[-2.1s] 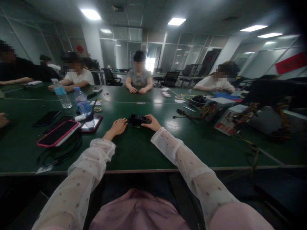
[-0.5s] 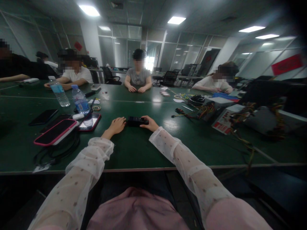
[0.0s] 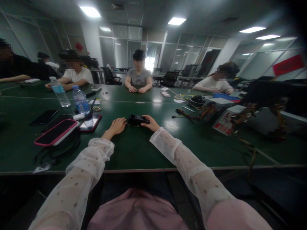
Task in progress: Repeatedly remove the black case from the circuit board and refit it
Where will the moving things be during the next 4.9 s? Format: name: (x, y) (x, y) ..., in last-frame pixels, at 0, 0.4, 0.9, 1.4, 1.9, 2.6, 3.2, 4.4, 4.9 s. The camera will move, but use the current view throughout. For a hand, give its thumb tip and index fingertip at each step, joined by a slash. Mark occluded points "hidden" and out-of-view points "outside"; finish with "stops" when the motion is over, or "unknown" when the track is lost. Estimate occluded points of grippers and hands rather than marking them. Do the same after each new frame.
black plastic case: (138, 120) (149, 111) (150, 117) (150, 116) (150, 114) (139, 117) (137, 122) stops
right hand: (141, 125)/(142, 117) (149, 115)/(154, 110) (151, 121)/(155, 115) (150, 119)/(155, 113) (150, 118)/(155, 113) (142, 122)/(144, 115) (141, 127)/(142, 119) stops

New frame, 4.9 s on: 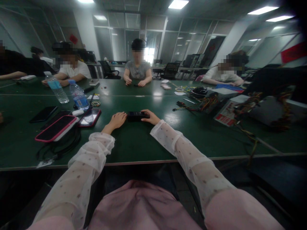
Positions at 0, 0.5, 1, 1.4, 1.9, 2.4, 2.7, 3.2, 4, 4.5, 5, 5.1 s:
black plastic case: (138, 116) (138, 116) (137, 116) (138, 114) (140, 109) (154, 106) (154, 108) (154, 108) (144, 105) (139, 113) stops
right hand: (142, 120)/(141, 112) (142, 120)/(141, 111) (141, 120)/(142, 112) (141, 120)/(142, 112) (144, 114)/(146, 107) (155, 111)/(160, 106) (155, 113)/(160, 108) (155, 113)/(160, 107) (145, 110)/(149, 104) (141, 117)/(143, 110) (141, 120)/(142, 112) (142, 120)/(142, 111)

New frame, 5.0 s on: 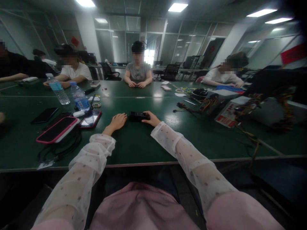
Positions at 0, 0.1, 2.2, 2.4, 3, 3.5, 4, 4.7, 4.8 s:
black plastic case: (139, 116) (139, 116) (155, 110) (155, 110) (155, 110) (152, 107) (141, 111) (139, 117) (139, 117)
right hand: (142, 122)/(143, 113) (142, 121)/(143, 113) (156, 114)/(161, 109) (155, 115)/(161, 109) (156, 113)/(162, 108) (153, 110)/(158, 106) (144, 115)/(146, 108) (143, 122)/(143, 113) (142, 122)/(143, 113)

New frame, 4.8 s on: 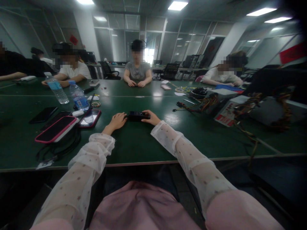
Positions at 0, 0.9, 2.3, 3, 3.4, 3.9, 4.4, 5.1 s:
black plastic case: (139, 116) (139, 116) (155, 105) (158, 109) (158, 109) (158, 109) (152, 105) (139, 112)
right hand: (142, 121)/(142, 113) (142, 121)/(142, 113) (156, 110)/(161, 105) (158, 112)/(165, 108) (159, 112)/(166, 108) (159, 113)/(165, 109) (151, 108)/(156, 104) (143, 116)/(145, 109)

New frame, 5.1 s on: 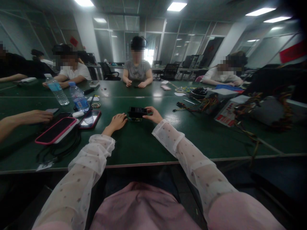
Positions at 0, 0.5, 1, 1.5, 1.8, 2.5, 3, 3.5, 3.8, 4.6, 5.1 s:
black plastic case: (139, 112) (140, 117) (139, 117) (139, 117) (139, 116) (139, 117) (139, 116) (147, 104) (159, 104) (157, 109) (157, 109)
right hand: (143, 117)/(145, 109) (143, 121)/(144, 113) (143, 121)/(143, 113) (143, 121)/(143, 113) (143, 121)/(143, 113) (143, 121)/(143, 113) (143, 120)/(143, 112) (150, 109)/(153, 104) (159, 108)/(165, 104) (163, 106)/(170, 104) (163, 105)/(168, 100)

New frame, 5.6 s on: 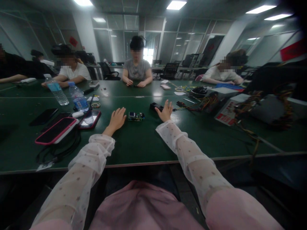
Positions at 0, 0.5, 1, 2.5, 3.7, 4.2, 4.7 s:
black plastic case: (157, 108) (157, 109) hidden (138, 117) stops
right hand: (156, 108)/(167, 100) (159, 111)/(165, 106) unknown

